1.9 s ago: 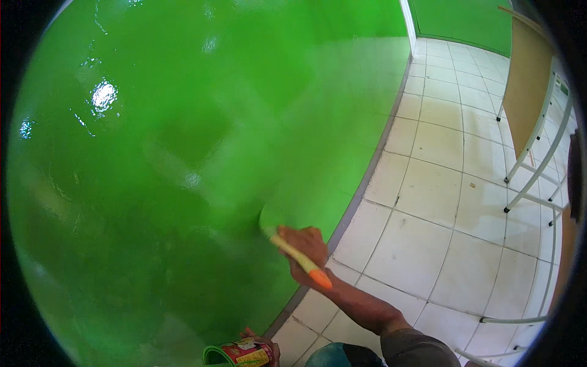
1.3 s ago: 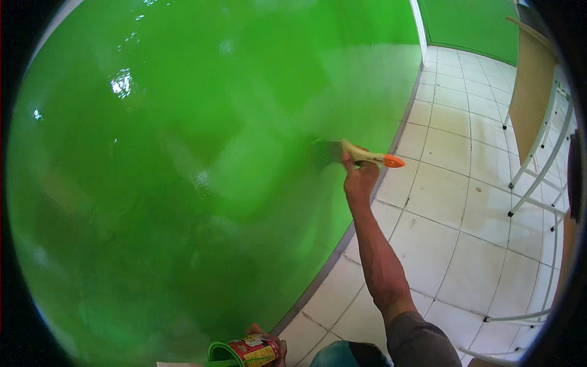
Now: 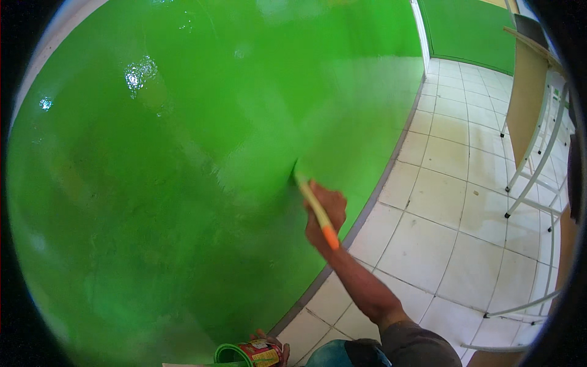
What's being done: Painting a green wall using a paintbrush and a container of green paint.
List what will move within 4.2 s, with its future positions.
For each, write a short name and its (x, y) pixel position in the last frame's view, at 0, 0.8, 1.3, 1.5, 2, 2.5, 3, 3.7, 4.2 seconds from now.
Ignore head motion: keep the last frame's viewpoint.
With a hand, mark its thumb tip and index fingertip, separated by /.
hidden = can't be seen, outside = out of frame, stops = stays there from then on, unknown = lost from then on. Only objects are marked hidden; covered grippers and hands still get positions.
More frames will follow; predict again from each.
paintbrush with orange-tipped handle: (312, 200) (399, 119) (281, 279) (303, 279) outside outside outside outside outside
red can of green paint with stirring stick: (249, 354) (249, 352) (249, 358) outside outside outside outside outside outside
left hand: (237, 360)/(253, 341) (239, 354)/(256, 337) (249, 351)/(256, 340) outside/(250, 358) outside/(254, 357) outside/(250, 366) outside outside outside/(262, 365)
right hand: (309, 198)/(313, 189) (387, 118)/(391, 116) (283, 271)/(284, 266) (289, 285)/(292, 273) outside outside outside outside outside

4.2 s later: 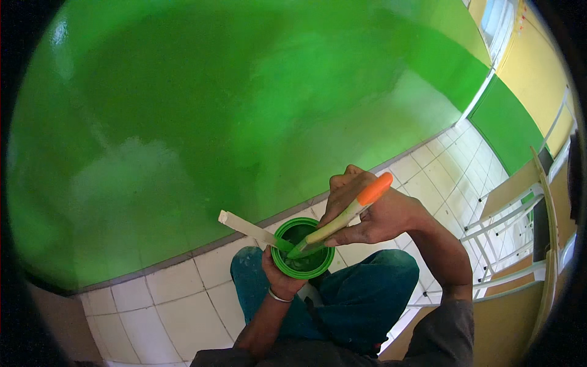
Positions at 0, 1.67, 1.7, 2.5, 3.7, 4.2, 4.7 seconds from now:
paintbrush with orange-tipped handle: (337, 224) (375, 28) (371, 23) (404, 19) outside (420, 7) outside
red can of green paint with stirring stick: (303, 249) (268, 209) (266, 210) (258, 220) (255, 225) (255, 229) (252, 232)
left hand: (268, 241)/(297, 228) (244, 221)/(272, 189) (242, 224)/(270, 190) (254, 234)/(267, 201) (277, 244)/(272, 209) (231, 238)/(270, 211) (224, 247)/(258, 237)
right hand: (334, 247)/(327, 227) (372, 29)/(369, 26) (360, 20)/(358, 19) (394, 15)/(395, 15) outside outside/(416, 1) outside

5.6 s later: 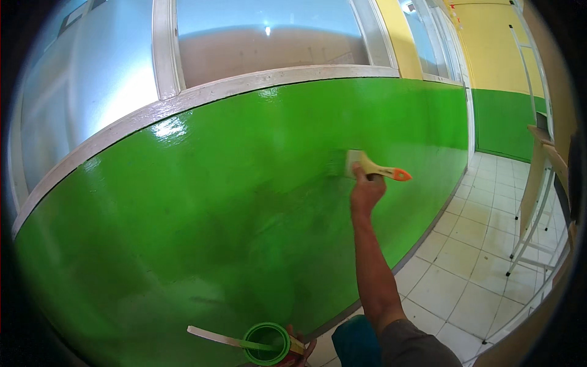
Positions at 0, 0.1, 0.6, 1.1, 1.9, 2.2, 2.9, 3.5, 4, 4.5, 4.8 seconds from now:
paintbrush with orange-tipped handle: (366, 165) (386, 169) (296, 214) (387, 158) (332, 211) (397, 176) (316, 233) (350, 198) (342, 200) (306, 240) (377, 185)
left hand: (261, 349)/(283, 331) (263, 348)/(283, 330) (287, 348)/(289, 331) (261, 344)/(285, 325) (287, 351)/(287, 333) (261, 349)/(285, 328) (262, 342)/(286, 324) (257, 345)/(283, 327) (260, 349)/(285, 332) (261, 348)/(284, 333) (274, 341)/(293, 325)
right hand: (357, 164)/(363, 161) (372, 165)/(379, 161) (282, 218)/(286, 206) (380, 157)/(384, 156) (320, 217)/(327, 207) (386, 174)/(394, 169) (302, 239)/(307, 227) (346, 196)/(352, 189) (333, 201)/(338, 196) (295, 239)/(299, 228) (371, 182)/(373, 181)

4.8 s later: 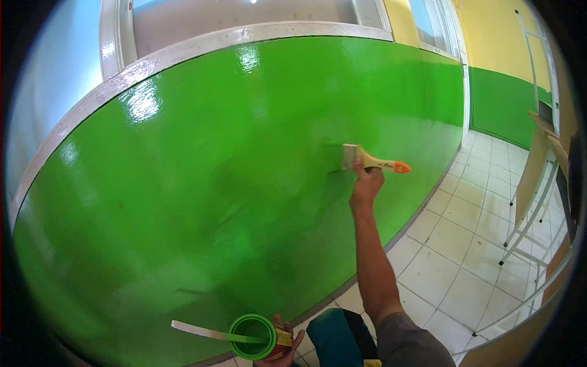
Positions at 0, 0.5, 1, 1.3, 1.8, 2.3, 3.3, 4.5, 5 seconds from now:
paintbrush with orange-tipped handle: (365, 160) (397, 152) (368, 172) (373, 178) (344, 194) (382, 168) (290, 341) (299, 336) (323, 310)
red can of green paint with stirring stick: (258, 338) (259, 338) (265, 335) (266, 334) (264, 335) (271, 330) (289, 334) (300, 331) (304, 321)
left hand: (251, 337)/(272, 317) (246, 339)/(268, 323) (252, 334)/(274, 317) (286, 339)/(286, 321) (262, 335)/(276, 318) (253, 336)/(275, 313) (261, 337)/(279, 321) (270, 333)/(294, 317) (280, 325)/(304, 308)
right hand: (357, 157)/(360, 155) (389, 147)/(395, 143) (357, 172)/(363, 166) (366, 177)/(374, 170) (334, 199)/(338, 190) (373, 170)/(379, 163) (291, 350)/(279, 342) (301, 343)/(288, 336) (320, 327)/(315, 313)

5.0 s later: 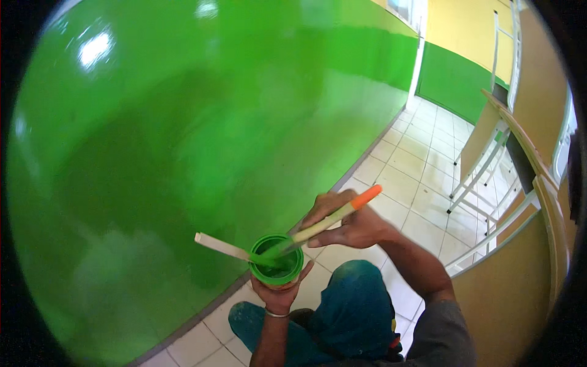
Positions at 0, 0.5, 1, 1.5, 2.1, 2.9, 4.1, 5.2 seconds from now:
paintbrush with orange-tipped handle: (314, 229) (320, 181) (327, 137) (276, 188) (315, 113) (239, 177) (300, 116) (254, 174)
red can of green paint with stirring stick: (276, 261) (254, 250) (206, 256) (198, 277) (184, 291) (181, 303) (176, 316) (182, 318)
left hand: (252, 268)/(272, 246) (243, 251)/(262, 232) (206, 246)/(221, 225) (186, 284)/(202, 254) (179, 304)/(189, 278) (174, 320)/(185, 289) (172, 327)/(181, 301) (184, 321)/(187, 299)
right hand: (313, 250)/(306, 234) (328, 184)/(319, 178) (318, 135)/(322, 132) (270, 177)/(274, 169) (311, 109)/(316, 104) (229, 173)/(233, 161) (289, 113)/(297, 105) (238, 176)/(243, 168)

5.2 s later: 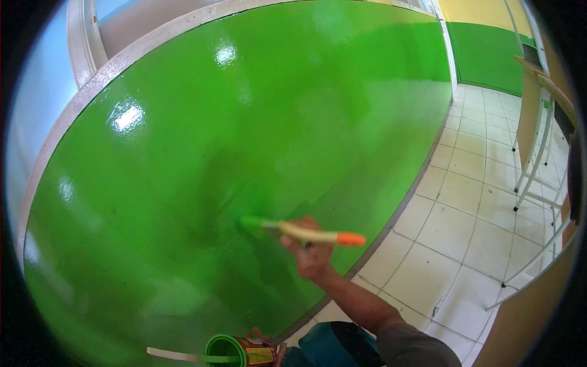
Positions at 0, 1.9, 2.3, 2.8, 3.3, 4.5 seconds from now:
paintbrush with orange-tipped handle: (295, 232) (320, 136) (248, 182) (309, 215) (341, 205) (383, 165)
red can of green paint with stirring stick: (240, 352) (240, 353) (246, 349) (251, 345) (250, 345) (261, 329)
left hand: (242, 355)/(247, 337) (230, 355)/(244, 337) (235, 350)/(255, 328) (247, 351)/(259, 328) (263, 345)/(267, 328) (259, 325)/(268, 307)
right hand: (281, 236)/(285, 227) (298, 133)/(309, 124) (218, 196)/(223, 174) (308, 214)/(307, 203) (326, 206)/(332, 197) (375, 163)/(378, 159)

